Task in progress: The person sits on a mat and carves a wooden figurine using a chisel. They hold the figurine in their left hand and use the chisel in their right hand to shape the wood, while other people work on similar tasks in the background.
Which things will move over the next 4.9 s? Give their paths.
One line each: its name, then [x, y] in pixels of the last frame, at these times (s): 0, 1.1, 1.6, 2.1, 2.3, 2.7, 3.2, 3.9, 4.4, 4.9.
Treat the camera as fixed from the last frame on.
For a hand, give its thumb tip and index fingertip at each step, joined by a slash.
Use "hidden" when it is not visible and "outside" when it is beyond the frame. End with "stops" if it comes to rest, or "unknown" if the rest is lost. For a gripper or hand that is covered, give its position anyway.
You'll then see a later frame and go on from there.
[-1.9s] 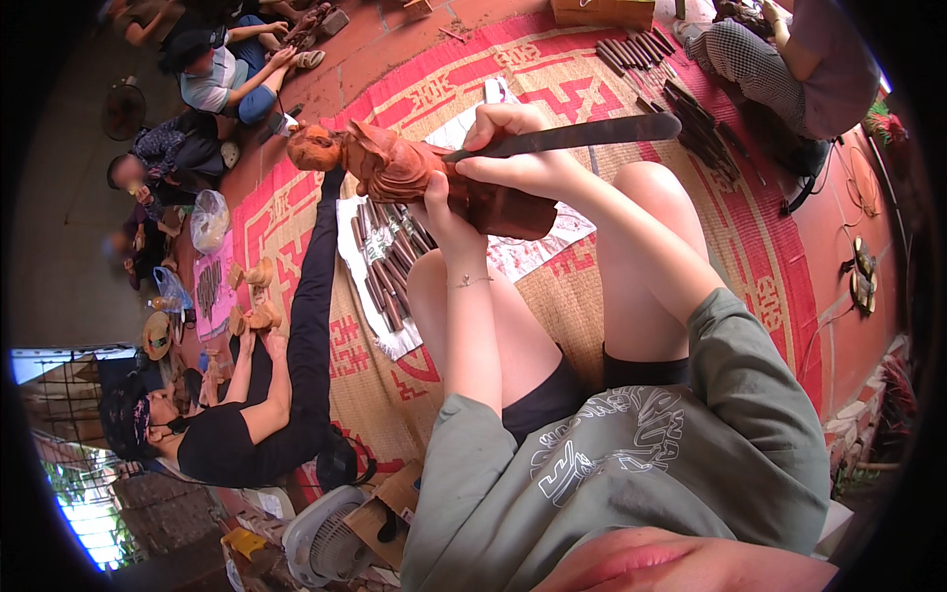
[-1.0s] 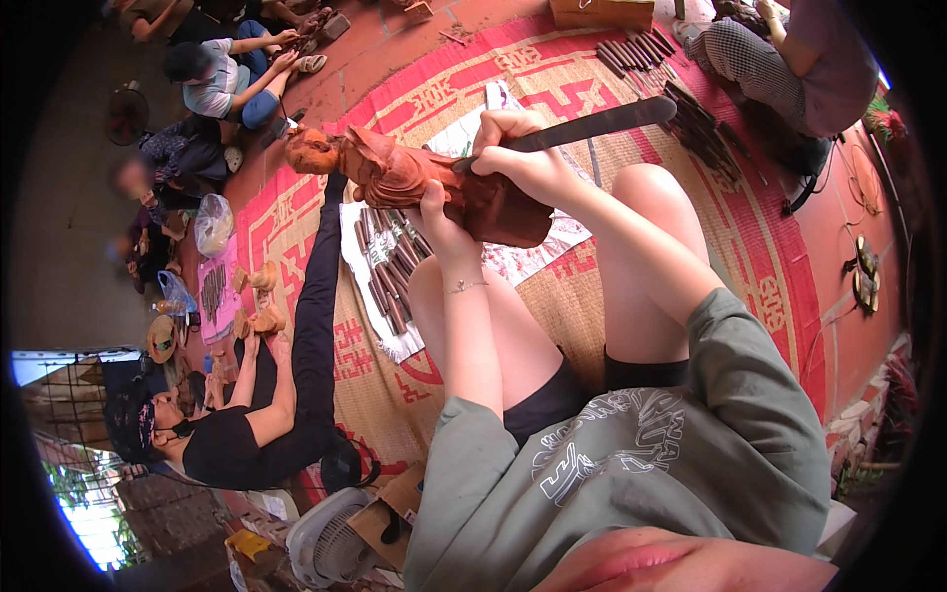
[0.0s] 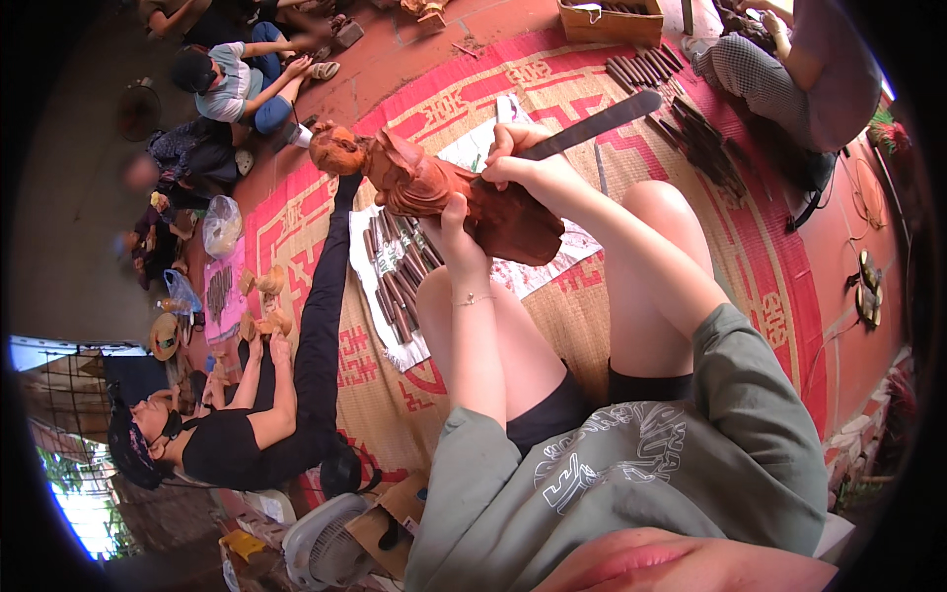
right hand: [483, 174]/[506, 167] [490, 170]/[509, 164] [496, 168]/[512, 163] [494, 163]/[509, 160] [496, 158]/[513, 153] [488, 166]/[504, 161] [492, 164]/[510, 164] [499, 163]/[517, 164] [492, 171]/[512, 166] [489, 172]/[511, 167]

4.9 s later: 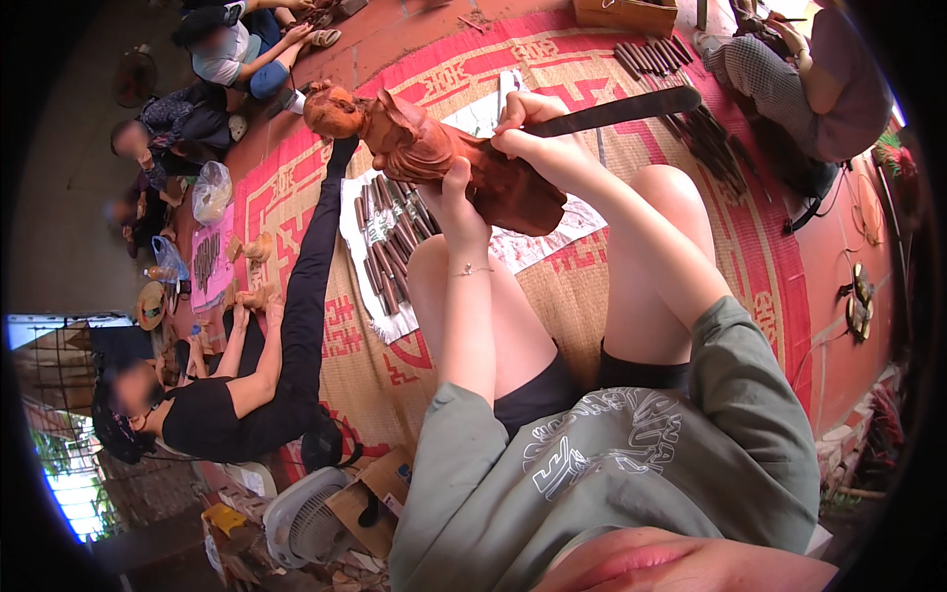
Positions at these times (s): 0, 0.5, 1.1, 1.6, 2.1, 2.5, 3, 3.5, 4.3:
left hand: [460, 161]/[436, 132] [461, 161]/[433, 128] [458, 160]/[438, 127] [467, 158]/[446, 128] [474, 156]/[453, 129] [476, 154]/[462, 131] [468, 155]/[448, 131] stops
right hand: [497, 140]/[520, 137] [498, 140]/[521, 136] [503, 136]/[520, 136] stops

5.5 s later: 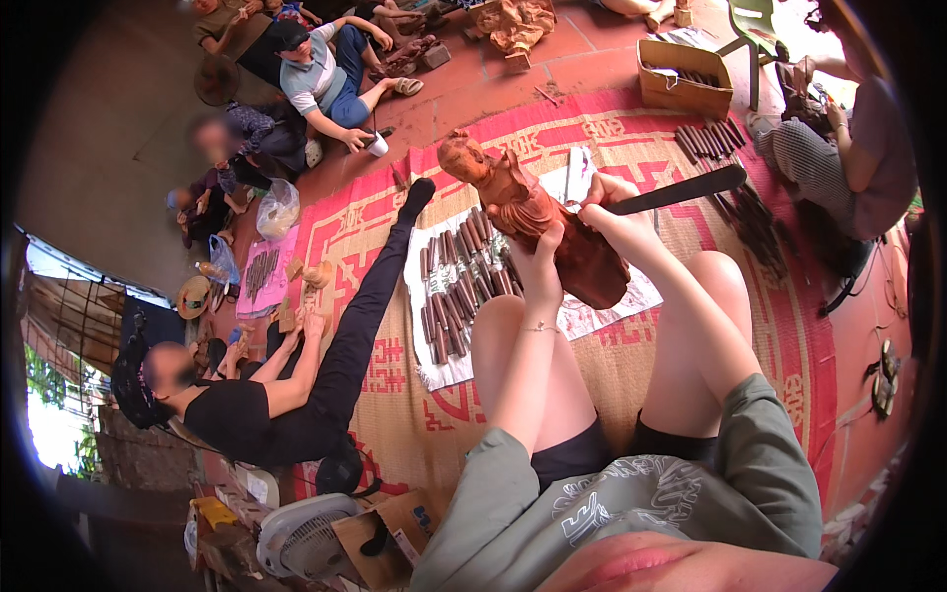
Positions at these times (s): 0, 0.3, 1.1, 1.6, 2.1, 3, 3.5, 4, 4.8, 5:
reddish-brown carved wooden figurine: [534, 216] [514, 222] [538, 223] [538, 224] [539, 223] [531, 217] [514, 217] [517, 218] [525, 216] [528, 214]
long flat dark metal chisel: [663, 197] [661, 203] [655, 223] [650, 229] [650, 223] [668, 206] [672, 214] [651, 225] [646, 210] [648, 211]
left hand: [553, 225]/[529, 201] [519, 226]/[516, 203] [522, 216]/[554, 199] [526, 217]/[550, 200] [525, 218]/[551, 202] [550, 225]/[520, 193] [530, 222]/[504, 196] [536, 224]/[506, 195] [544, 218]/[516, 197] [545, 217]/[519, 199]
right hand: [583, 210]/[596, 211] [581, 211]/[601, 203] [573, 227]/[583, 223] [569, 222]/[582, 222] [564, 219]/[580, 219] [592, 232]/[610, 227] [593, 230]/[604, 230] [570, 223]/[581, 223] [567, 215]/[581, 217] [574, 216]/[582, 217]

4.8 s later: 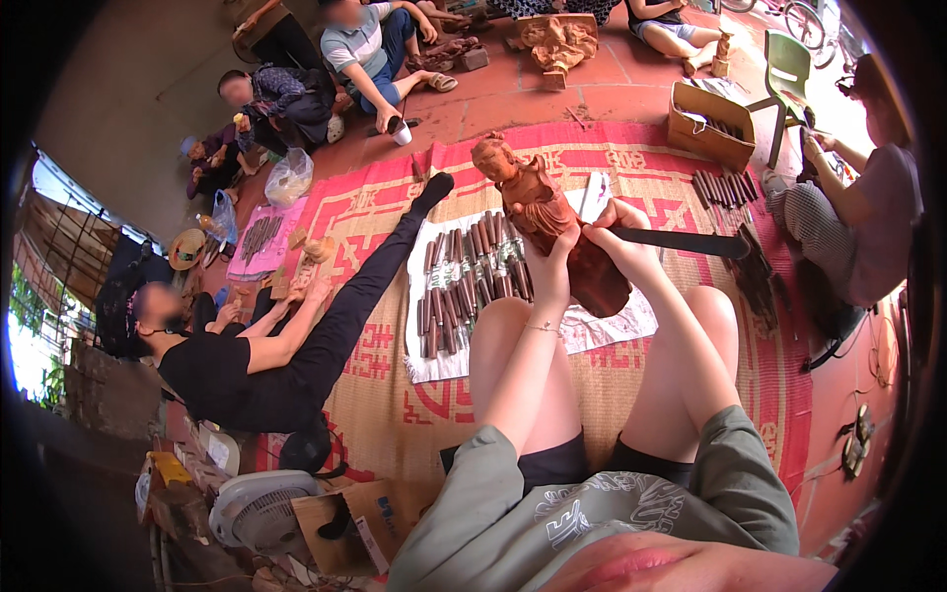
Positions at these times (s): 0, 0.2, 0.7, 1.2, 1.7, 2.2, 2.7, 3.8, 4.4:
left hand: [571, 227]/[546, 204] [571, 227]/[547, 206] [553, 223]/[542, 205] [551, 224]/[530, 201] [557, 224]/[527, 202] [548, 223]/[524, 201] [561, 228]/[522, 202] stops

